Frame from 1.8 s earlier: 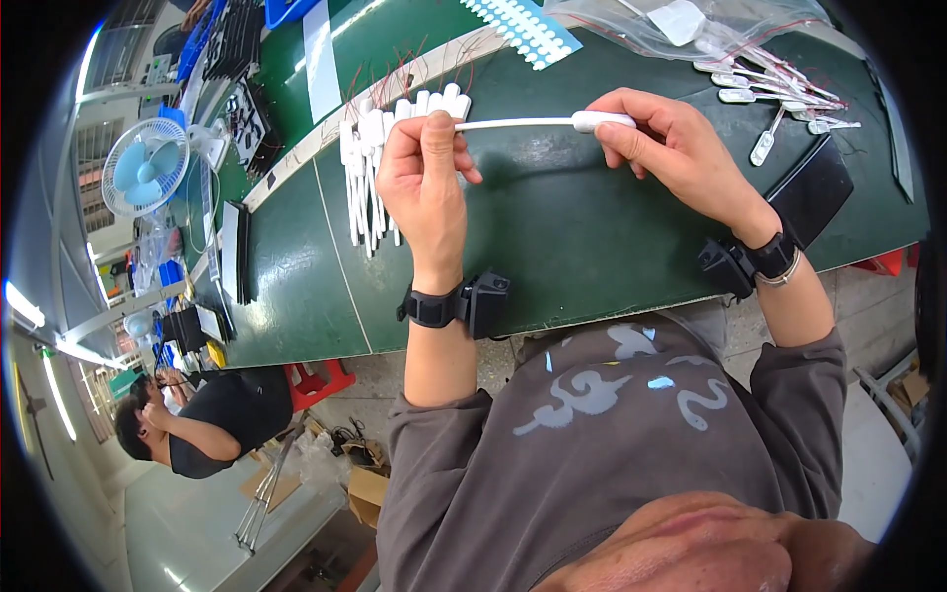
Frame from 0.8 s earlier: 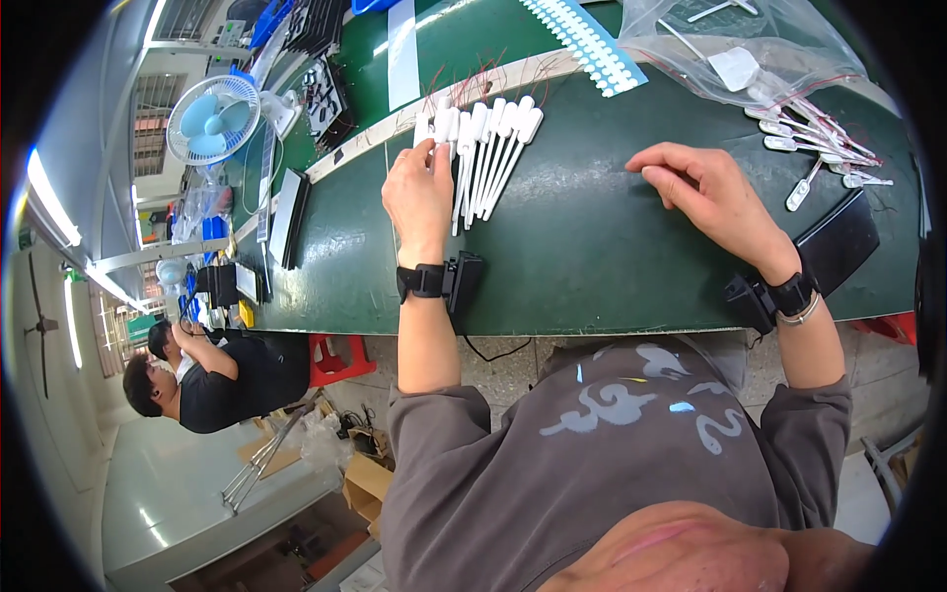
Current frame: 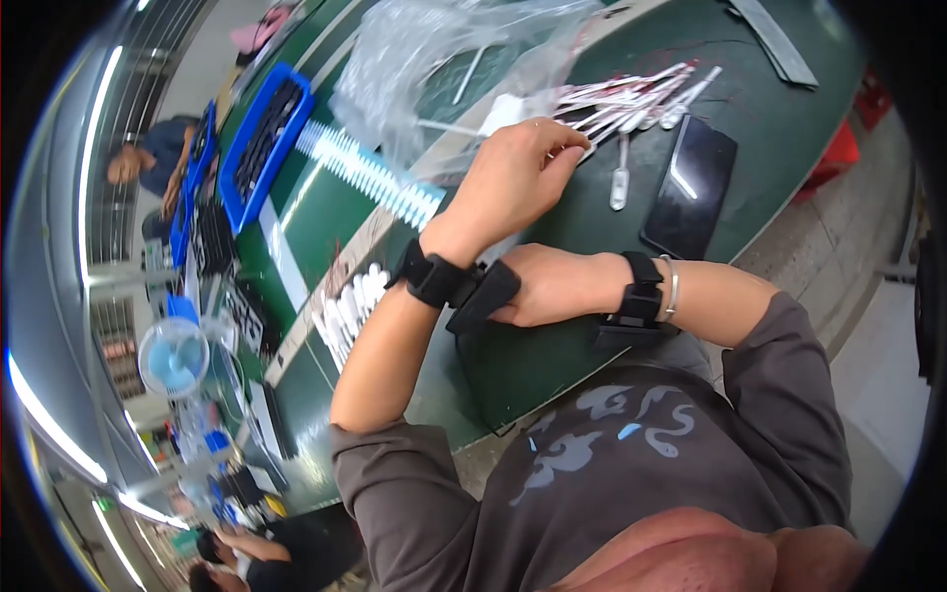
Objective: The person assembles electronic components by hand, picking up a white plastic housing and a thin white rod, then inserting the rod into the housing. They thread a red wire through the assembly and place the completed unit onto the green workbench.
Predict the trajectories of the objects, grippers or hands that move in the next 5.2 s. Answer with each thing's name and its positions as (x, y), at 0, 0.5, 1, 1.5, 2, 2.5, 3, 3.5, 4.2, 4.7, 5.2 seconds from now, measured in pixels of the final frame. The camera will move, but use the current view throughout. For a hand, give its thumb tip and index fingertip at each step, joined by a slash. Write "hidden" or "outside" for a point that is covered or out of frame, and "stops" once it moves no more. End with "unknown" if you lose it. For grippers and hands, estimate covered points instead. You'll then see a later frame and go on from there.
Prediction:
white plastic housing with stem, open head: hidden (595, 93) (575, 102) (517, 115) (439, 235) (480, 258) (482, 259) (479, 244) (478, 245) (490, 260) (489, 262)
thin red and black wire: hidden hidden hidden hidden (462, 216) (512, 260) (514, 252) (508, 238) (515, 251) (512, 266) (499, 265)
left hand: (574, 151)/(576, 143) (534, 95)/(533, 91) (520, 106)/(521, 101) (459, 168)/(449, 149) (424, 301)/(408, 285) (455, 307)/(445, 293) (459, 302)/(448, 292) (457, 299)/(442, 289) (458, 298)/(446, 288) stops
right hand: (489, 317)/(497, 308) (481, 327)/(485, 316) (485, 326)/(490, 316) (487, 330)/(486, 324) (497, 161)/(475, 172) (536, 236)/(522, 233) (546, 229)/(539, 215) (517, 182)/(503, 174) (528, 224)/(521, 221) (531, 236)/(526, 232) (527, 225)/(525, 220)

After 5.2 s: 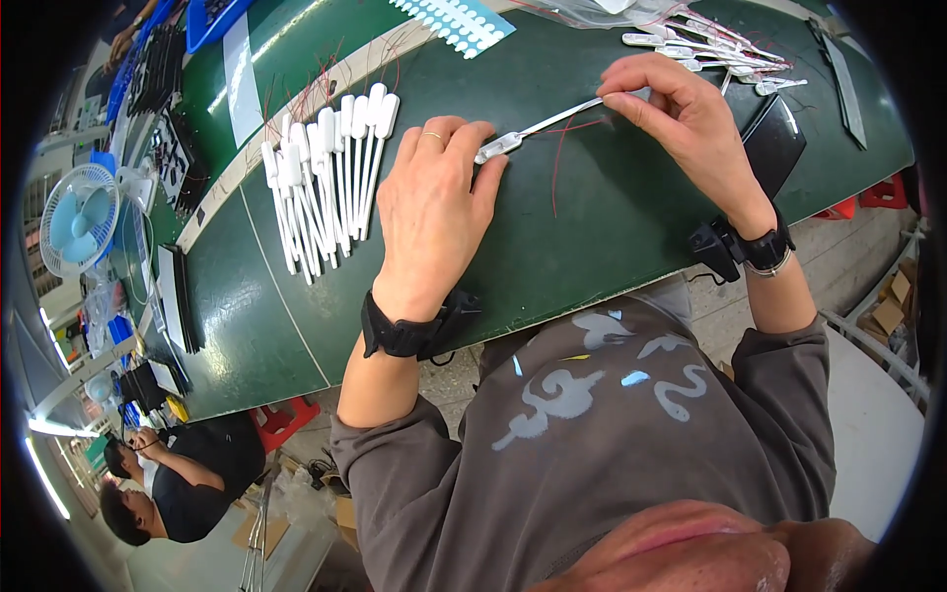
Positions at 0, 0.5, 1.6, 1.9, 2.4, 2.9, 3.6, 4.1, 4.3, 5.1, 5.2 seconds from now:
white plastic housing with stem, open head: (540, 126) (551, 132) (575, 152) (572, 153) (571, 159) (594, 149) (591, 145) stops
thin red and black wire: (565, 130) (578, 117) (581, 107) (569, 102) (563, 105) (568, 93) (610, 146) (613, 147) (607, 142) (611, 79) (591, 73)
left hand: (498, 158)/(486, 142) (550, 175)/(531, 172) (574, 124)/(555, 124) (558, 111)/(547, 114) (559, 106)/(544, 114) (550, 104)/(544, 107) (542, 131)/(545, 122) stops
right hand: (619, 101)/(613, 95) (610, 96)/(605, 102) (591, 76)/(584, 88) (587, 97)/(565, 91) (582, 98)/(574, 95) (587, 88)/(573, 82) (589, 94)/(582, 97) (623, 81)/(604, 77) (638, 73)/(610, 69) (624, 59)/(623, 47) (602, 46)/(600, 35)

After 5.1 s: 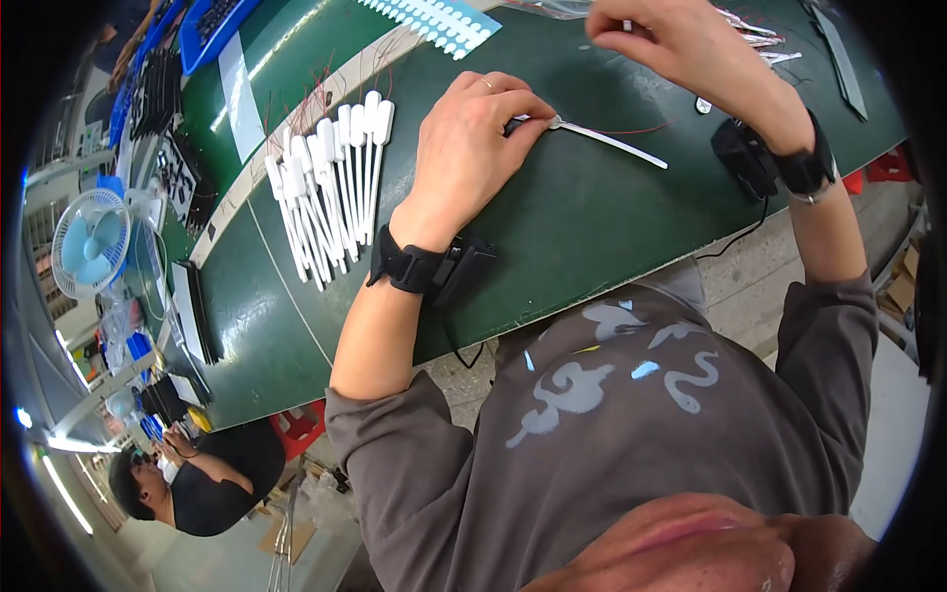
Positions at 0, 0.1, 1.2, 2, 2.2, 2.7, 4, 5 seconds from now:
white plastic housing with stem, open head: (586, 132) (589, 132) (582, 122) (582, 120) (582, 120) (588, 123) (614, 130) (614, 130)
thin red and black wire: (604, 67) (583, 62) (637, 70) (637, 70) (637, 70) (637, 70) (637, 70) (638, 62)
left hand: (539, 123)/(541, 118) (540, 123)/(541, 117) (545, 131)/(543, 123) (545, 132)/(542, 124) (547, 130)/(543, 125) (548, 133)/(545, 125) (577, 132)/(574, 123) (561, 86)/(567, 79)
right hand: (614, 45)/(613, 32) (590, 34)/(587, 23) (603, 123)/(607, 112) (613, 168)/(591, 121) (608, 174)/(585, 123) (604, 176)/(583, 125) (635, 152)/(640, 143) (635, 150)/(635, 140)

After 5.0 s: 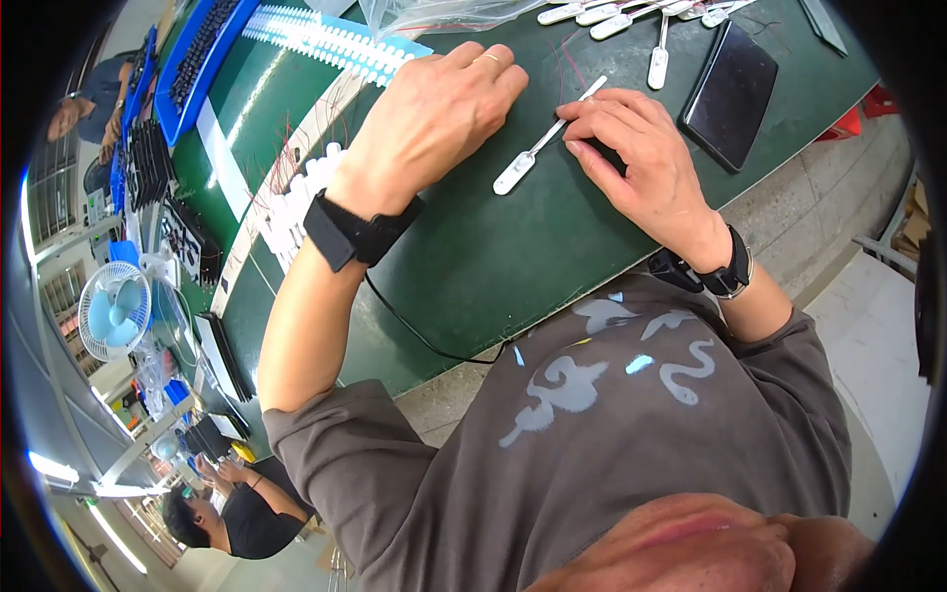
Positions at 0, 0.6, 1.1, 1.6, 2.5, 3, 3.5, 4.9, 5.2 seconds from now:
white plastic housing with stem, open head: (547, 136) (547, 136) (547, 136) (547, 136) (547, 136) (543, 143) (549, 143) (523, 135) (548, 154)
thin red and black wire: (564, 56) (541, 55) (550, 82) (555, 72) (531, 84) (532, 86) (537, 88) hidden (539, 72)
left hand: (498, 100)/(501, 91) (509, 123)/(528, 111) (521, 133)/(539, 123) (531, 100)/(550, 83) (502, 141)/(521, 129) (508, 147)/(512, 134) (509, 149)/(533, 132) unknown
right hand: (586, 148)/(583, 137) (592, 150)/(585, 138) (593, 149)/(585, 137) (593, 148)/(585, 138) (592, 153)/(583, 142) (562, 193)/(526, 173) (563, 194)/(523, 171) (561, 172)/(530, 153) (561, 179)/(540, 164)

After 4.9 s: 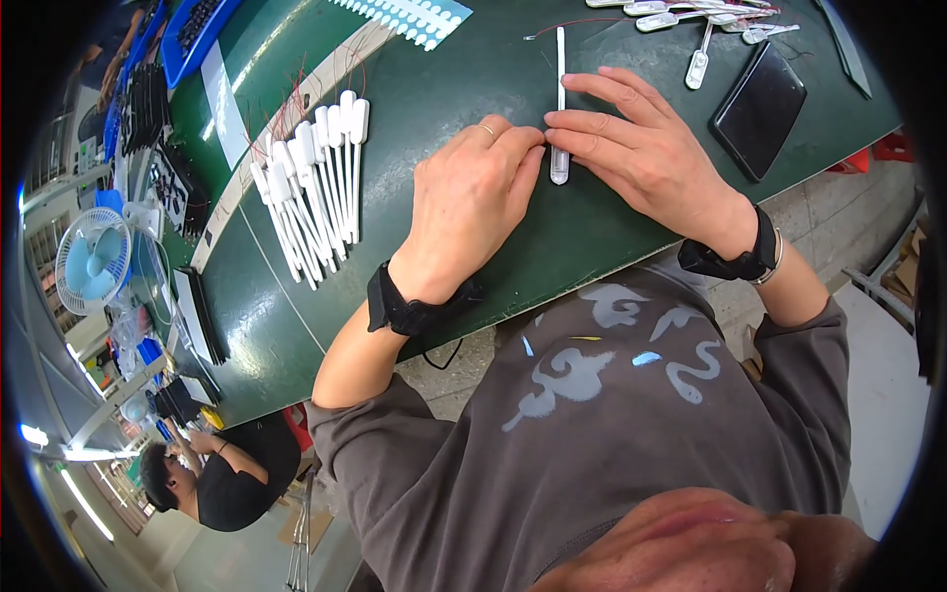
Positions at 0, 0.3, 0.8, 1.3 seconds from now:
white plastic housing with stem, open head: (561, 107) (583, 128) (583, 132) (584, 136)
right hand: (588, 151)/(562, 126) (586, 158)/(569, 140) (588, 157)/(572, 140) (593, 167)/(564, 145)

